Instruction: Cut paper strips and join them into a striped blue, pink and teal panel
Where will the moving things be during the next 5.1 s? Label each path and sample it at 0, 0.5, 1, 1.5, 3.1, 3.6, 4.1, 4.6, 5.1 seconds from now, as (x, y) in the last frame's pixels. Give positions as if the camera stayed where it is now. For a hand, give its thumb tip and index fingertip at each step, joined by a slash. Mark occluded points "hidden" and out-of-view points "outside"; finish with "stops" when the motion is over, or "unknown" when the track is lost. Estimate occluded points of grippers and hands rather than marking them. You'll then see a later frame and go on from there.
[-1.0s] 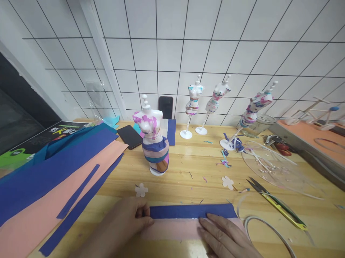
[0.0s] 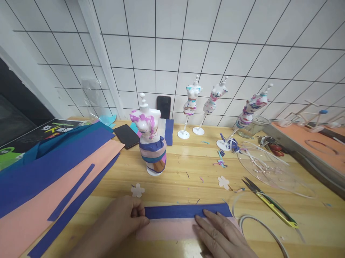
thin white tape roll: (263, 239) (263, 239) (263, 239) (263, 239) (263, 239) (263, 239) (263, 242) (263, 246) (270, 253)
left hand: (144, 220)/(141, 224) (144, 220)/(140, 222) (139, 219)/(136, 220) (148, 219)/(138, 217) (134, 215)/(132, 216) outside/(172, 251) outside (150, 219)/(146, 221) (159, 219)/(157, 206)

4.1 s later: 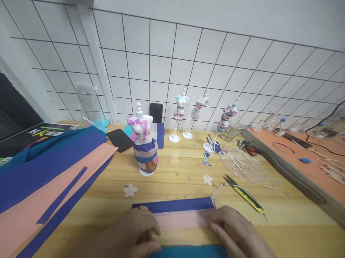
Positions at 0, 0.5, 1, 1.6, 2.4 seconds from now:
blue and pink paper panel: (174, 213) (176, 214) (174, 212) (167, 211) (167, 210)
yellow and black thread snips: (244, 193) (244, 193) (244, 193) (248, 201) (226, 206)
teal paper strip: (189, 252) (215, 257) stops
left hand: (156, 246)/(157, 246) (143, 215)/(139, 216) (150, 212)/(149, 202) (147, 201)/(145, 187) (142, 198)/(144, 187)
right hand: (214, 227)/(211, 226) (223, 211)/(220, 215) (242, 199)/(239, 198) (257, 210)/(248, 206) (216, 204)/(219, 216)

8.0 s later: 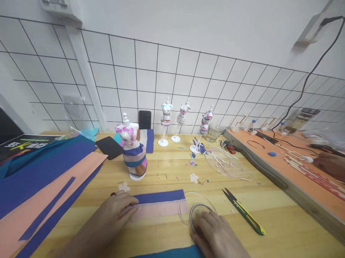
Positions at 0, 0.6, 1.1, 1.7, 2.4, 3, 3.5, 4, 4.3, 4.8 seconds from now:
thin white tape roll: (204, 221) (191, 212) (195, 208) (197, 205) (197, 205) (197, 205) (197, 205) (197, 205) (196, 206) (192, 195)
yellow and black thread snips: (244, 212) (244, 212) (244, 212) (241, 210) (209, 220) (197, 217) (231, 198) (232, 201) (241, 206) (241, 206)
white tape offcut: hidden hidden (160, 245) (149, 227) (145, 220) (138, 221) (125, 200) (86, 188) (47, 207) (51, 202)
left hand: (137, 205)/(139, 210) (146, 214)/(150, 221) outside/(156, 249) (153, 224)/(149, 236) (151, 217)/(147, 229) (149, 217)/(148, 228) (130, 195)/(132, 201) (80, 188)/(81, 198) (90, 185)/(97, 180) (133, 208)/(133, 211)

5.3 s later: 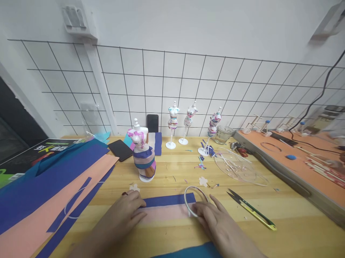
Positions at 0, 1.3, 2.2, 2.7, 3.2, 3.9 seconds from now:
blue and pink paper panel: (160, 206) (161, 207) (170, 207) stops
thin white tape roll: (197, 201) (217, 192) (217, 192) (216, 191) (215, 182) (190, 221)
left hand: (145, 208)/(145, 213) (141, 205)/(138, 214) (144, 209)/(148, 192) (145, 210)/(148, 193) (149, 210)/(149, 192) (169, 233)/(170, 236)
right hand: (202, 215)/(196, 217) (193, 208)/(182, 192) (208, 200)/(199, 191) (217, 197)/(220, 205) (213, 192)/(213, 198) (197, 235)/(183, 230)

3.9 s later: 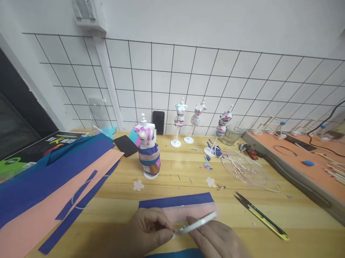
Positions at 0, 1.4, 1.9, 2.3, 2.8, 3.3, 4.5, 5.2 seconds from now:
thin white tape roll: (196, 224) (229, 244) (230, 241) (231, 239) (233, 235) (230, 219) (218, 209) (220, 207)
left hand: (173, 233)/(174, 236) (166, 235)/(177, 248) (179, 257)/(183, 237) (179, 250)/outside (179, 252)/(173, 257) (160, 232)/(155, 235) (132, 227)/(131, 234) (132, 227)/(130, 233)
right hand: (204, 240)/(188, 231) (198, 251)/(187, 249) unknown

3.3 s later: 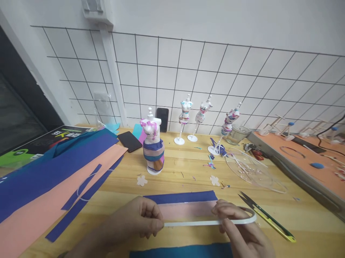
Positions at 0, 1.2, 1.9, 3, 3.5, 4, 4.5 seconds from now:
thin white tape roll: (238, 216) (223, 206) (225, 205) (223, 205) stops
left hand: (165, 226)/(160, 229) (136, 220)/(135, 227) (136, 221)/(134, 226) (136, 220)/(133, 222) (136, 221)/(133, 225) (136, 219)/(133, 224) (137, 218)/(133, 222)
right hand: (225, 220)/(221, 213) (206, 216)/(208, 223) (204, 211)/(208, 220) (204, 213)/(209, 222) (204, 211)/(208, 220) (204, 209)/(207, 218) (204, 208)/(206, 217)

